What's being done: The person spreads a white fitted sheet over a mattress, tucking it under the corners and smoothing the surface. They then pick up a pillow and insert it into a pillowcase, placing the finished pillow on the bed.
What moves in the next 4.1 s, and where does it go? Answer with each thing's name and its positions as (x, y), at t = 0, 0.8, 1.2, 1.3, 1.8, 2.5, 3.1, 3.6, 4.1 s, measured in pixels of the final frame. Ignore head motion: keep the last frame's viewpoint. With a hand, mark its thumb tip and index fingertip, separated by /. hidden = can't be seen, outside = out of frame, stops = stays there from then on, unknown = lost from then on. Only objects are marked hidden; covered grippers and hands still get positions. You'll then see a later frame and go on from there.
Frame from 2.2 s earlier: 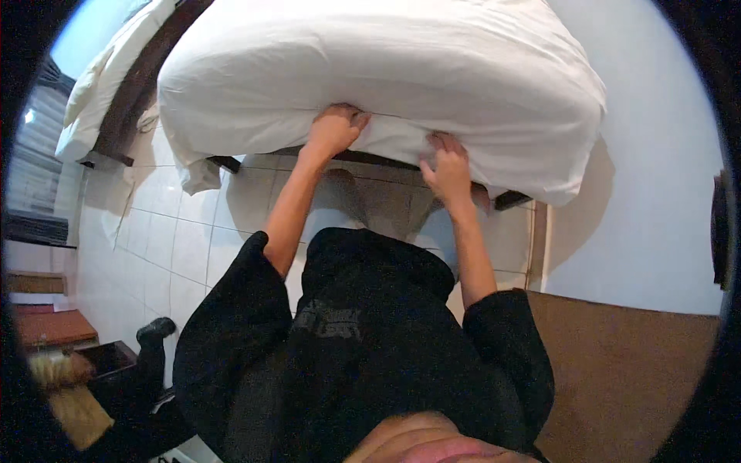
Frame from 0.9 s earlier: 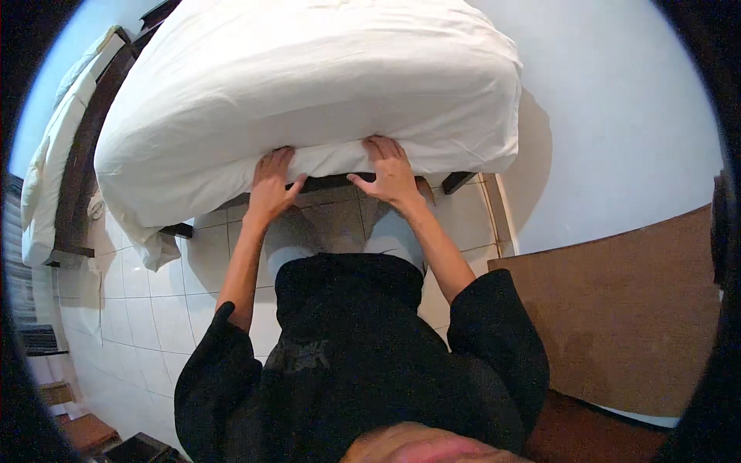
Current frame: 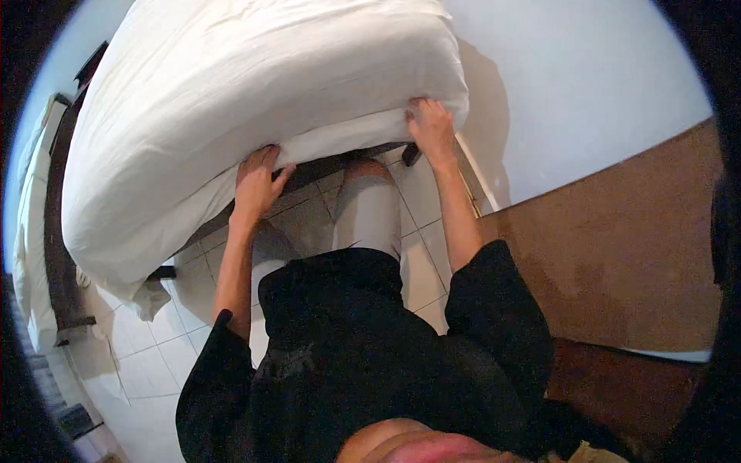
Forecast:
white fitted sheet: (261, 98) (234, 125) (220, 130) (208, 138) (208, 135) (247, 92) (235, 100) (234, 100) (243, 113)
left hand: (284, 168)/(273, 153) (139, 276)/(147, 259) (135, 298)/(137, 277) (120, 307)/(121, 288) (132, 317)/(143, 305) (135, 287)/(137, 292) (77, 222)/(73, 224) (54, 231)/(54, 231) (199, 216)/(177, 231)
right hand: (401, 117)/(408, 106) (439, 116)/(435, 119) (468, 105)/(470, 99) (491, 96)/(485, 90) (455, 125)/(472, 114) (461, 54)/(478, 48) outside outside (446, 85)/(436, 92)

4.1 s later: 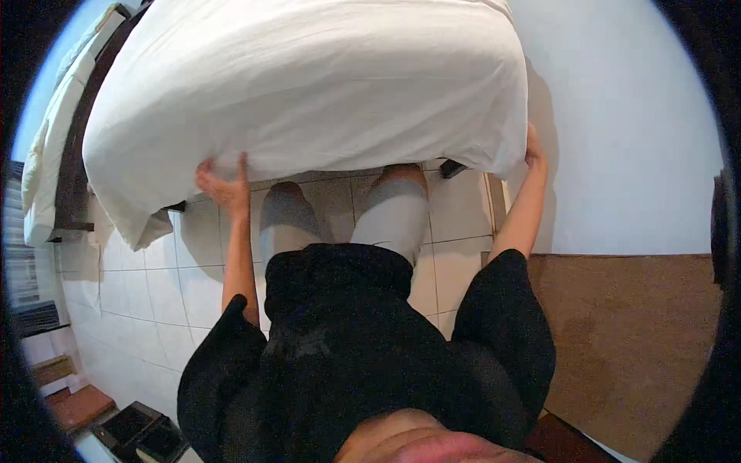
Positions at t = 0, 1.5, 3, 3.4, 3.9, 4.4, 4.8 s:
white fitted sheet: (313, 69) (302, 64) (283, 61) (261, 74) (235, 78) (239, 96) (228, 109)
left hand: (235, 157)/(207, 165) (161, 204)/(180, 196) (314, 102)/(313, 84) (285, 139)/(277, 128) (226, 185)/(211, 182) (209, 182)/(208, 172) (142, 203)/(120, 213)
right hand: (518, 111)/(506, 114) (530, 168)/(508, 161) (319, 101)/(324, 84) (331, 114)/(332, 103) (301, 153)/(287, 132) (285, 174)/(278, 161) (297, 184)/(290, 178)

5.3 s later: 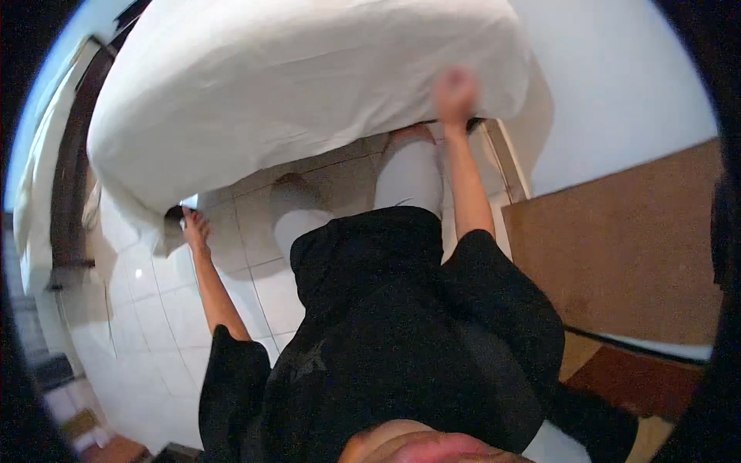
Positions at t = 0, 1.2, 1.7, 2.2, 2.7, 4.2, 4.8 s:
white fitted sheet: (301, 69) outside outside outside outside outside outside
left hand: (180, 207)/(191, 210) outside (471, 20)/(467, 19) (464, 67)/(484, 86) (506, 61)/(511, 83) outside outside
right hand: (446, 77)/(456, 76) outside (480, 21)/(481, 27) outside/(472, 1) outside/(459, 2) outside outside

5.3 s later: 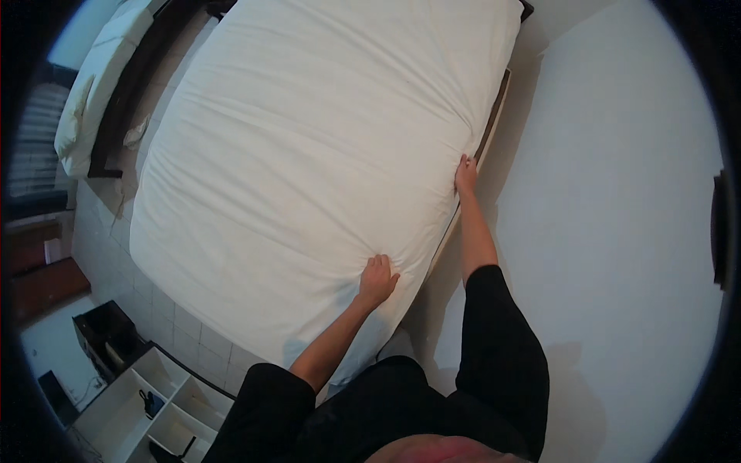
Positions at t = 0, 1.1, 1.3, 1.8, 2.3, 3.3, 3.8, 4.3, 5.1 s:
white fitted sheet: (324, 168) (295, 177) (295, 184) (261, 153) (249, 142) (197, 101) stops
off-white pillowcase: (108, 199) (108, 199) (108, 199) (108, 199) (108, 199) (108, 199) (108, 204) (126, 204) (94, 134)
off-white pillowcase: (135, 134) (135, 134) (135, 134) (135, 134) (135, 134) (135, 134) (135, 134) (147, 138) (100, 141)
left hand: (396, 275)/(387, 266) (263, 308)/(224, 278) (264, 308)/(225, 279) (256, 309)/(237, 279) (162, 268)/(160, 256) (112, 203)/(111, 202) (123, 205)/(115, 205) (131, 185)/(133, 183) (78, 152)/(81, 137)
right hand: (464, 156)/(464, 161) (276, 304)/(260, 267) (277, 305)/(262, 268) (199, 258)/(191, 226) (219, 253)/(210, 215) (114, 196)/(113, 191) (121, 202)/(123, 203) (147, 155)/(150, 152) (79, 135)/(83, 129)

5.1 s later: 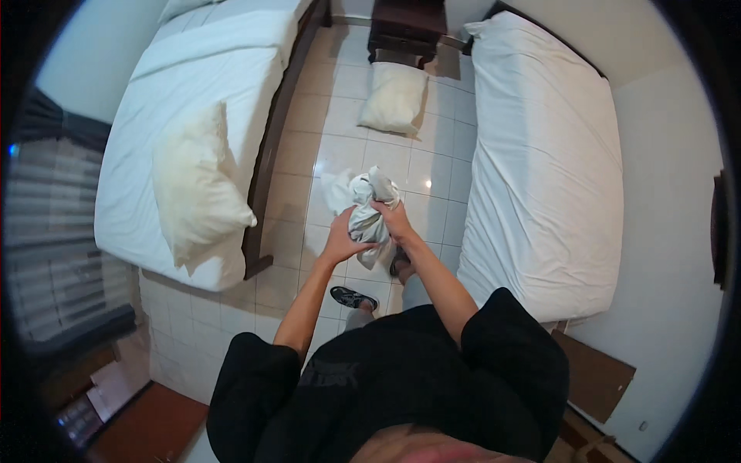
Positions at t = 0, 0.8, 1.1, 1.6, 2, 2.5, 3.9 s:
off-white pillowcase: (353, 203) (535, 130) (533, 114) stops
off-white pillowcase: (376, 214) (562, 100) (573, 110) stops
cream-white pillow: (394, 98) (394, 98) (394, 98) (395, 99) (403, 114) (347, 103) (331, 96)
yellowish cream pillow: (199, 185) (199, 185) (199, 185) (199, 185) (199, 185) (199, 185) (272, 28)
left hand: (372, 238)/(359, 209) (452, 102)/(451, 109) (424, 109)/(422, 112) (381, 114)/(366, 108) (388, 109)/(383, 107) (284, 133)/(284, 138) (241, 31)/(252, 29)
right hand: (370, 205)/(370, 194) (570, 86)/(586, 85) (451, 67)/(460, 60) (396, 117)/(411, 112) (408, 98)/(416, 97) (369, 74)/(369, 67) (303, 73)/(319, 70)

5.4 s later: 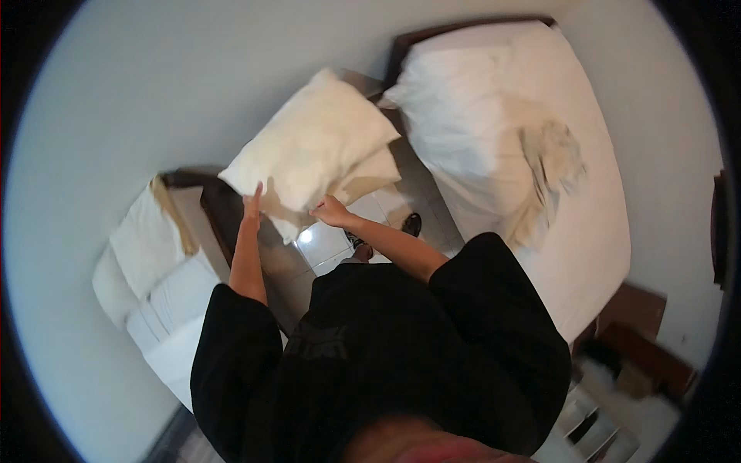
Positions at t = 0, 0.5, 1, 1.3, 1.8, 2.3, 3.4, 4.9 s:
off-white pillowcase: (527, 197) (545, 206) (567, 165) (605, 161) (638, 146) (623, 93) (613, 127) (582, 85)
yellowish cream pillow: (307, 150) (308, 124) stops
left hand: (257, 184)/(252, 192) (306, 159)/(282, 157) (505, 164)/(501, 159) (545, 145)/(547, 154) (596, 113)/(591, 109) (567, 101)/(571, 93) (583, 132)/(582, 134) (499, 25)/(488, 19)
right hand: (312, 214)/(320, 207) (500, 211)/(513, 215) (524, 178)/(526, 181) (567, 174)/(568, 163) (633, 169)/(626, 177) (661, 113)/(650, 112) (597, 146)/(589, 142) (599, 91)/(597, 86)

